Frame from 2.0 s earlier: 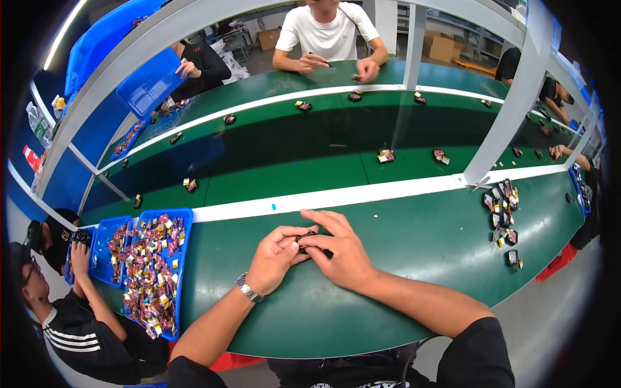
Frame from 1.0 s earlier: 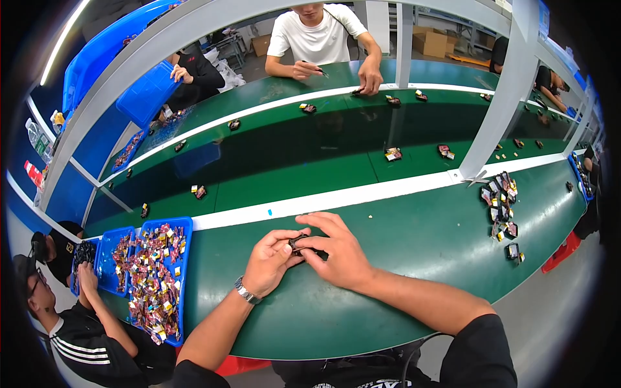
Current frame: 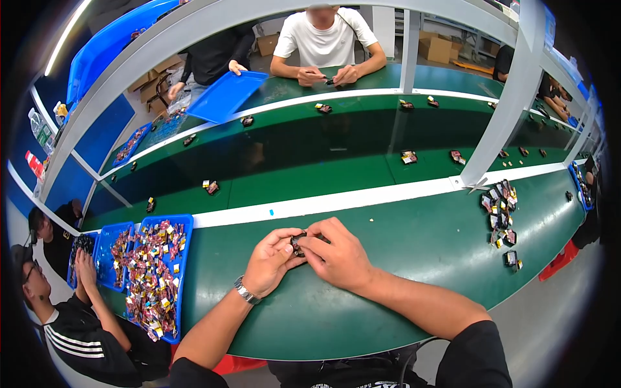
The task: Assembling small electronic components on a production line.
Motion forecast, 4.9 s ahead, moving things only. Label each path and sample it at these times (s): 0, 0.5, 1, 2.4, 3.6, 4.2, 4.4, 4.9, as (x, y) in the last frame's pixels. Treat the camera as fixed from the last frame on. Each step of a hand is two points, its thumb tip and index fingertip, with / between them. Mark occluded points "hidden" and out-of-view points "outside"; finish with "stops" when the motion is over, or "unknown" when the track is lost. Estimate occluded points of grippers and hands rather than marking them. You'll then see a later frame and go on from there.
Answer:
black electronic module with circuit board: (299, 244) (300, 245) (294, 236) (300, 261) (289, 250) hidden hidden hidden
left hand: (290, 245)/(298, 231) (293, 245)/(300, 232) (288, 238)/(294, 222) (286, 242)/(307, 247) (282, 249)/(280, 230) (285, 244)/(287, 230) stops
right hand: (309, 251)/(304, 243) (307, 249)/(305, 243) (300, 247)/(297, 232) (309, 274)/(295, 237) (298, 255)/(301, 253) (294, 251)/(297, 245) stops

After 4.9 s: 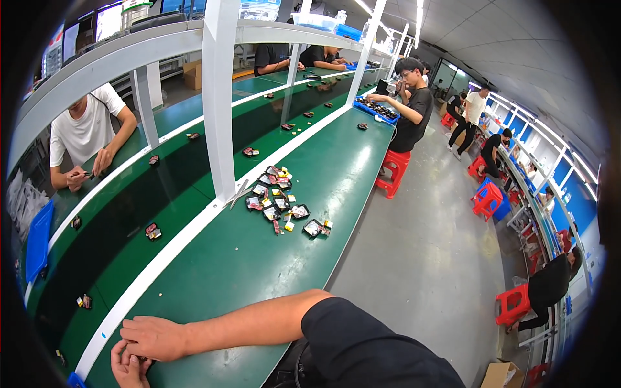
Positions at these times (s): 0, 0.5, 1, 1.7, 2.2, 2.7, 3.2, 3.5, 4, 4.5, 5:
left hand: (131, 355)/(126, 340) (136, 356)/(129, 341) (135, 355)/(129, 340) (134, 355)/(130, 341) (135, 355)/(132, 343) (138, 357)/(132, 343) (145, 354)/(137, 338) (144, 353)/(138, 337) (134, 354)/(130, 341) stops
right hand: (143, 357)/(138, 350) (146, 355)/(147, 353) (148, 356)/(149, 354) (149, 356)/(149, 355) (151, 358)/(150, 356) (151, 361)/(142, 356) (150, 351)/(146, 347) (151, 352)/(142, 345) (146, 358)/(146, 354) stops

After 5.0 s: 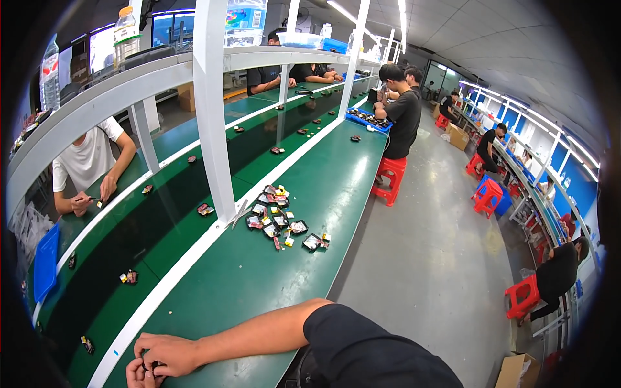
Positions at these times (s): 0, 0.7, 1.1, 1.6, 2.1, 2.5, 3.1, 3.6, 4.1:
right hand: (160, 373)/(159, 372) (161, 367)/(154, 362) (161, 370)/(150, 366) (154, 380)/(148, 376) (154, 382)/(141, 377) (158, 370)/(147, 368) (155, 363)/(150, 359) (151, 361)/(144, 354) (153, 369)/(147, 362)

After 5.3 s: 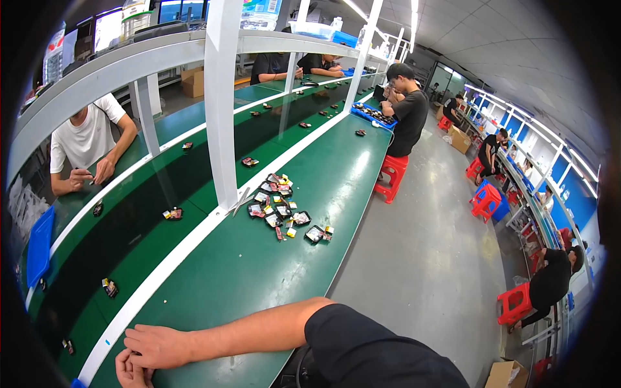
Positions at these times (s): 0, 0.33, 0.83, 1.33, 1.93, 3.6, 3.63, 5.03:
black electronic module with circuit board: hidden hidden (123, 350) (107, 365) (110, 310) (104, 287) stops
black electronic module with yellow battery: (173, 213) (173, 213) (173, 213) (173, 213) (173, 213) (133, 347) (134, 346) (138, 352)
black electronic module with yellow battery: (110, 288) (110, 288) (110, 288) (110, 288) (110, 288) (142, 247) (142, 249) (187, 369)
left hand: (134, 360)/(130, 348) (135, 358)/(131, 346) (143, 357)/(137, 349) (141, 358)/(130, 345) (143, 357)/(137, 345) (129, 351)/(124, 332) (129, 351)/(123, 332) (140, 356)/(133, 340)
right hand: (144, 361)/(144, 357) (147, 360)/(144, 354) (153, 361)/(145, 355) (159, 364)/(142, 355) (146, 295)/(133, 280) (147, 255)/(143, 239) (148, 254)/(144, 242) (143, 349)/(136, 347)

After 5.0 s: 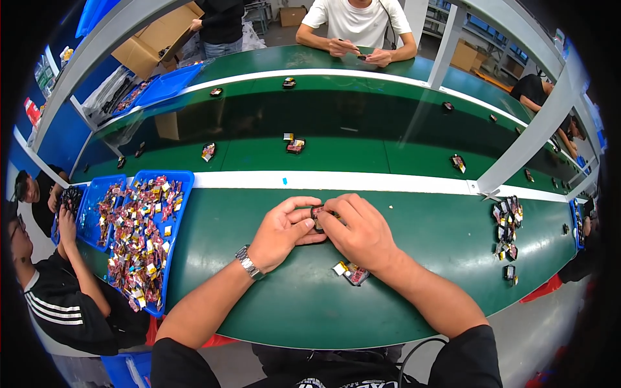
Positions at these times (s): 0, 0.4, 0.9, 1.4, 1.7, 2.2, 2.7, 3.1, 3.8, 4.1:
black electronic module with yellow battery: (318, 218) (318, 222) (321, 221) (319, 222) (319, 222) (320, 223) (332, 220) (334, 222) (320, 219) (322, 219)
left hand: (313, 221)/(318, 203) (314, 223)/(320, 205) (315, 226)/(322, 207) (315, 229)/(321, 207) (312, 224)/(319, 207) (308, 224)/(317, 210) (295, 217)/(297, 201) (292, 216)/(295, 199) (306, 220)/(314, 208) (309, 221)/(317, 209)
right hand: (330, 221)/(328, 214) (331, 226)/(328, 220) (334, 228)/(328, 220) (329, 230)/(327, 226) (326, 234)/(324, 229) (325, 233)/(320, 226) (304, 231)/(301, 227) (307, 230)/(305, 227) (327, 230)/(323, 221) (328, 232)/(322, 222)

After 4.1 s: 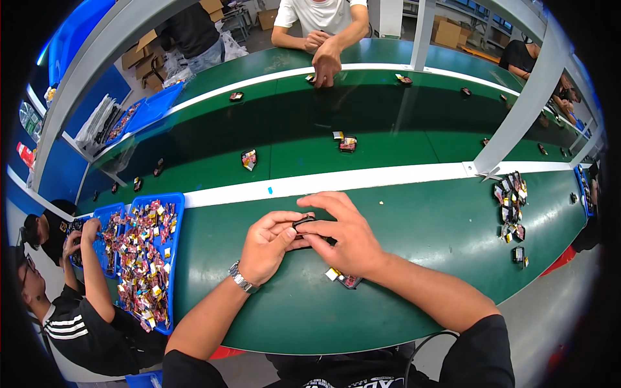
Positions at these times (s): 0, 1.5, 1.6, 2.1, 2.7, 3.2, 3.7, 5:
black electronic module with yellow battery: (304, 226) (294, 229) (294, 229) (298, 230) (302, 226) (398, 176) (458, 141) (458, 141)
black electronic module with yellow battery: (346, 144) (346, 144) (346, 144) (346, 144) (346, 144) (346, 144) (381, 144) (300, 233)
left hand: (292, 228)/(300, 215) (292, 226)/(300, 212) (293, 227)/(300, 212) (297, 226)/(303, 213) (301, 222)/(304, 205) (306, 226)/(313, 210) (281, 216)/(285, 206) (306, 236)/(309, 211)
right hand: (312, 237)/(304, 229) (312, 233)/(304, 225) (311, 233)/(305, 225) (310, 226)/(310, 222) (309, 230)/(304, 212) (432, 138)/(440, 131) (370, 150)/(378, 133) (319, 231)/(315, 225)

